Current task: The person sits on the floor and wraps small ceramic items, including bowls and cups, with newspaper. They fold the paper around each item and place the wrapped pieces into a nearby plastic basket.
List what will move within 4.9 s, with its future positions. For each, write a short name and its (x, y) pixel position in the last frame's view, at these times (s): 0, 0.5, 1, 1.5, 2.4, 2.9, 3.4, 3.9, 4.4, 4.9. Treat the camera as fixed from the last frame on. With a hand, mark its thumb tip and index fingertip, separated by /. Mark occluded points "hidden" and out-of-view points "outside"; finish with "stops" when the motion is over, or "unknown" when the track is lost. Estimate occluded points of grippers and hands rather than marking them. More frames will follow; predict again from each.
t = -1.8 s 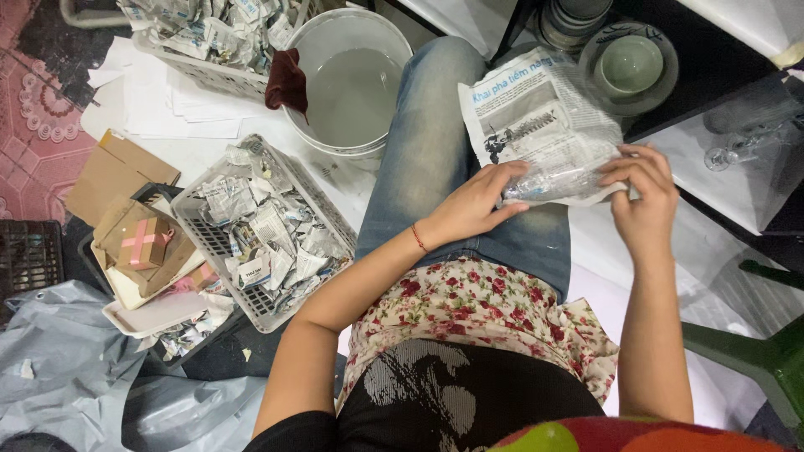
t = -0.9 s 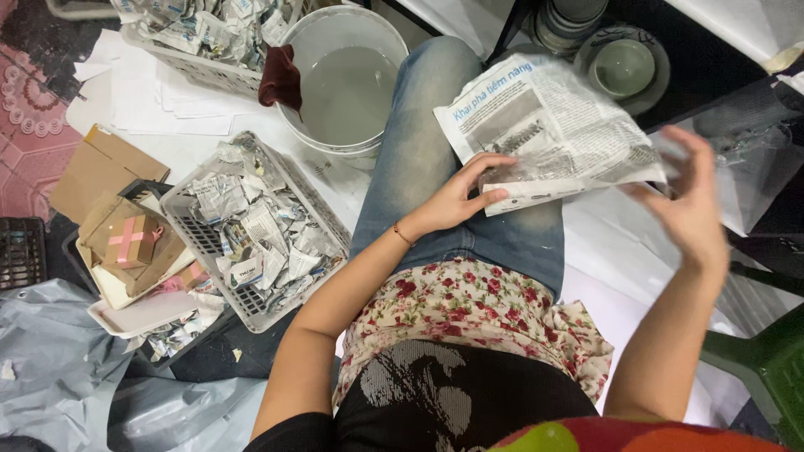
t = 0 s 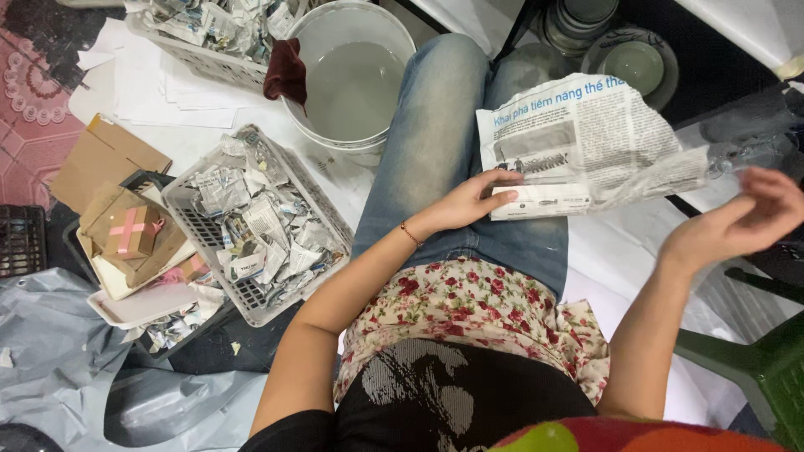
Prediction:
newspaper sheet with blue headline: (580, 146) (584, 142) (591, 171) (600, 175) (524, 149) (525, 161) (616, 184) (594, 190) (594, 157) (543, 163)
left hand: (513, 196)/(522, 180) (498, 173)/(498, 153) (509, 210)/(514, 177) (509, 206)/(512, 163) (508, 181)/(495, 138) (528, 172)/(520, 154) (520, 204)/(521, 170) (525, 210)/(540, 158) (529, 188)/(523, 140) (516, 179)/(510, 133)
right hand: (734, 195)/(740, 193) (500, 203)/(505, 177) (509, 211)/(521, 177) (506, 201)/(524, 171) (511, 176)/(539, 132) (512, 190)/(535, 146) (521, 214)/(535, 167) (541, 213)/(568, 168) (591, 176)/(631, 153) (552, 201)/(556, 182)

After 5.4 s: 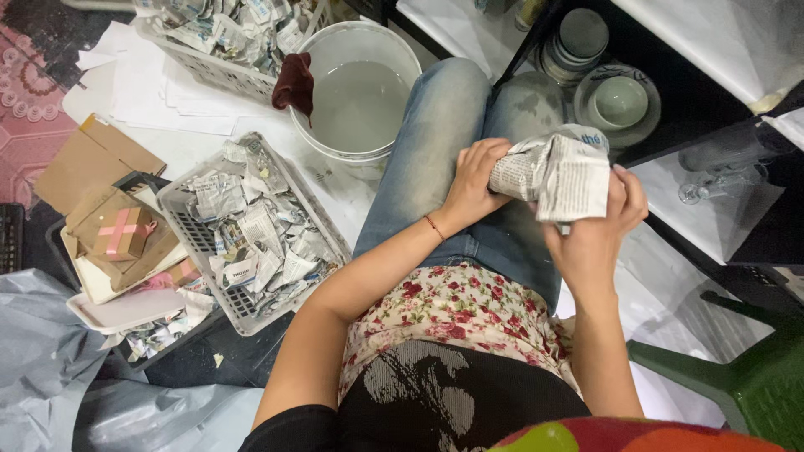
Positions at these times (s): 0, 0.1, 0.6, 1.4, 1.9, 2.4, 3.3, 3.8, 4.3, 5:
newspaper sheet with blue headline: (555, 172) (553, 170) (590, 170) (572, 173) (565, 177) (562, 186) (531, 171) (524, 170) stops
right hand: (524, 213)/(570, 175) (528, 205)/(567, 173) (628, 197)/(634, 181) (558, 206)/(555, 182) (548, 198)/(555, 181) (563, 196)/(570, 173) (556, 188)/(564, 180) (540, 183)/(555, 173) (542, 184)/(557, 176) (536, 173)/(552, 153)

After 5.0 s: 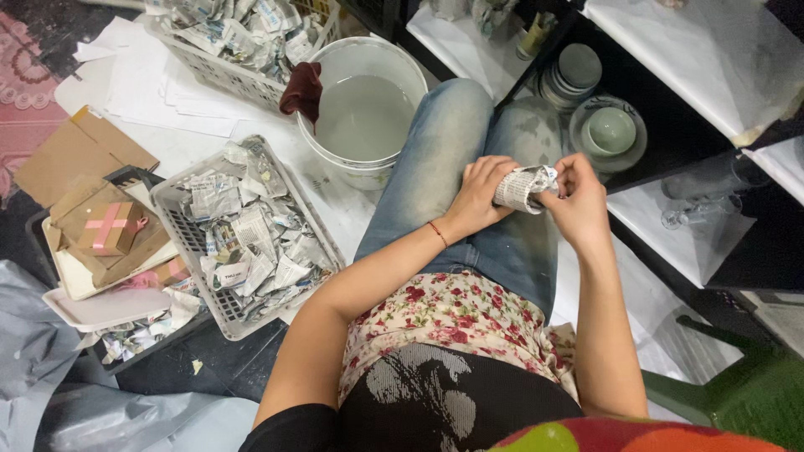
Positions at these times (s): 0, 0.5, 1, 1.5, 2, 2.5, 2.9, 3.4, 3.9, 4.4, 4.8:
newspaper sheet with blue headline: (525, 187) (501, 171) (437, 67) (474, 0) (481, 27) (478, 29) hidden hidden hidden hidden hidden
newspaper sheet with red and blue print: hidden hidden hidden (236, 225) (236, 225) (236, 225) (236, 225) (236, 225) (226, 224) (197, 195) (307, 124)
left hand: (517, 207)/(518, 165) (504, 196)/(493, 150) (451, 112)/(428, 65) (468, 55)/(465, 19) (502, 45)/(505, 37) (509, 45)/(513, 41) (481, 68)/(481, 61) (288, 174)/(274, 163) (238, 238)/(215, 234) (214, 211)/(222, 214) (277, 163)/(242, 132)
right hand: (540, 190)/(556, 173) (522, 173)/(537, 154) (441, 102)/(479, 63) (480, 33)/outside (495, 40)/(508, 28) (491, 32)/(497, 27) (451, 56)/(446, 56) (285, 147)/(282, 149) (262, 185)/(262, 191) (261, 189)/(258, 183) (331, 135)/(334, 133)

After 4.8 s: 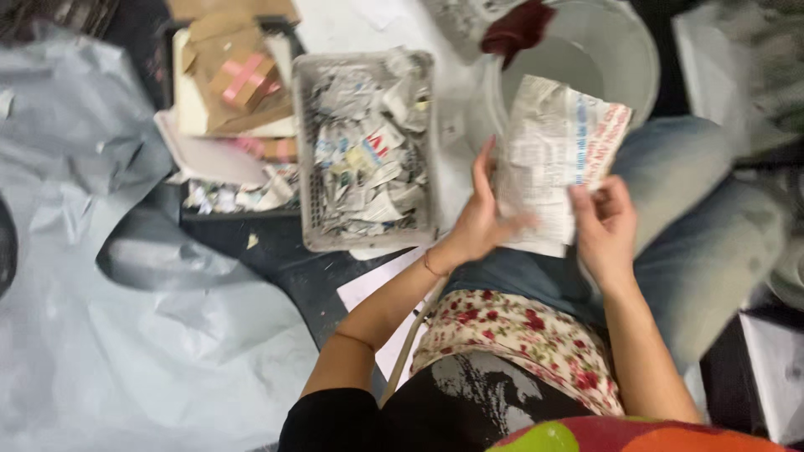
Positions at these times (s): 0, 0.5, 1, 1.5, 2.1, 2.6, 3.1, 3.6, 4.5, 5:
newspaper sheet with red and blue print: (559, 163) (754, 268) outside (780, 253) (747, 232) (763, 243) (801, 272) outside outside outside
small pale green ceramic bowl: outside outside outside outside outside outside (798, 320) (794, 326) (788, 331) (790, 320)
left hand: (526, 211)/(497, 146) (673, 267)/(645, 282) outside outside (771, 320)/outside (743, 345)/(756, 358) (721, 369)/(745, 386) (766, 344)/outside (745, 377)/(777, 354) (726, 356)/(735, 340)
right hand: (578, 190)/(580, 189) (752, 318)/(772, 295) outside outside outside outside (792, 374)/(797, 356) (778, 378)/(787, 360) (778, 418)/(790, 409) (781, 339)/(797, 339)

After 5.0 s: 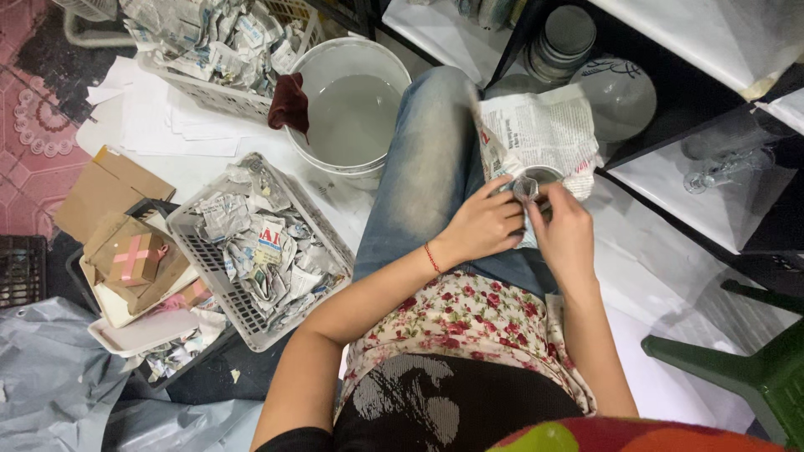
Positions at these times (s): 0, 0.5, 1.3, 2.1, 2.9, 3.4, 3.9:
newspaper sheet with red and blue print: (538, 138) (537, 132) (536, 130) (512, 139) (520, 147) (541, 185) (544, 178)
left hand: (524, 238)/(521, 221) (512, 236)/(537, 187) (525, 221)/(522, 199) (520, 221)/(521, 205) (510, 128)/(506, 137) (521, 215)/(545, 178) (540, 198)/(532, 193)
right hand: (529, 202)/(538, 193) (539, 212)/(531, 201) (540, 218)/(539, 206) (564, 181)/(558, 173) (546, 185)/(533, 183) (561, 182)/(559, 176) (557, 186)/(558, 184)

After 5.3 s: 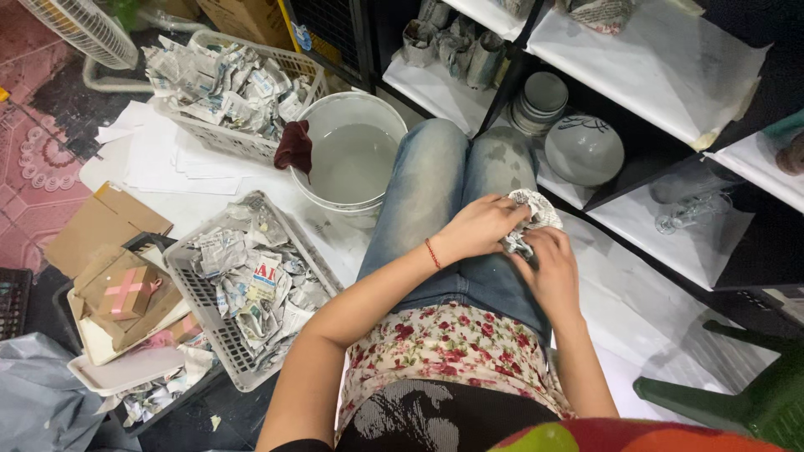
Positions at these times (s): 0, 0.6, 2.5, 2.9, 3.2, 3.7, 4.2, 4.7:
newspaper sheet with red and blue print: (531, 218) (648, 148) hidden hidden hidden hidden hidden hidden
left hand: (503, 242)/(522, 219) (591, 185)/(627, 148) unknown
right hand: (511, 256)/(525, 239) (611, 197)/(628, 179) unknown

